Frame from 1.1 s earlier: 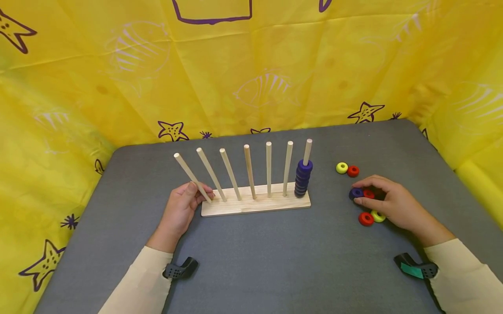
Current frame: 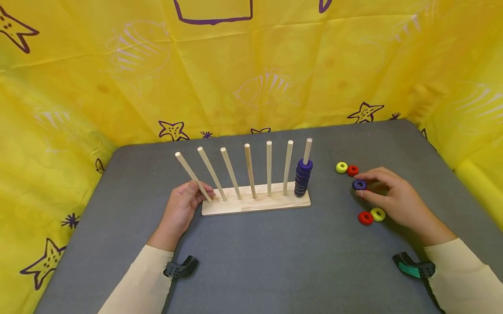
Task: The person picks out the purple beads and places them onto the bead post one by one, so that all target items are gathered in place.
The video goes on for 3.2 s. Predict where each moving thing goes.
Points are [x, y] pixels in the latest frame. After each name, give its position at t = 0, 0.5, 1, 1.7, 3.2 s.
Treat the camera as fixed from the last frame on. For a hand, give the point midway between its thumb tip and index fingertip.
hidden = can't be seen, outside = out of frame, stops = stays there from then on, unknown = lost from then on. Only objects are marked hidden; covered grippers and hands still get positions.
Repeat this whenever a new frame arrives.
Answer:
purple ring bead: [359, 185] [358, 182] [354, 174] [347, 164] hidden
right hand: [357, 188] [355, 186] [351, 179] [345, 170] unknown

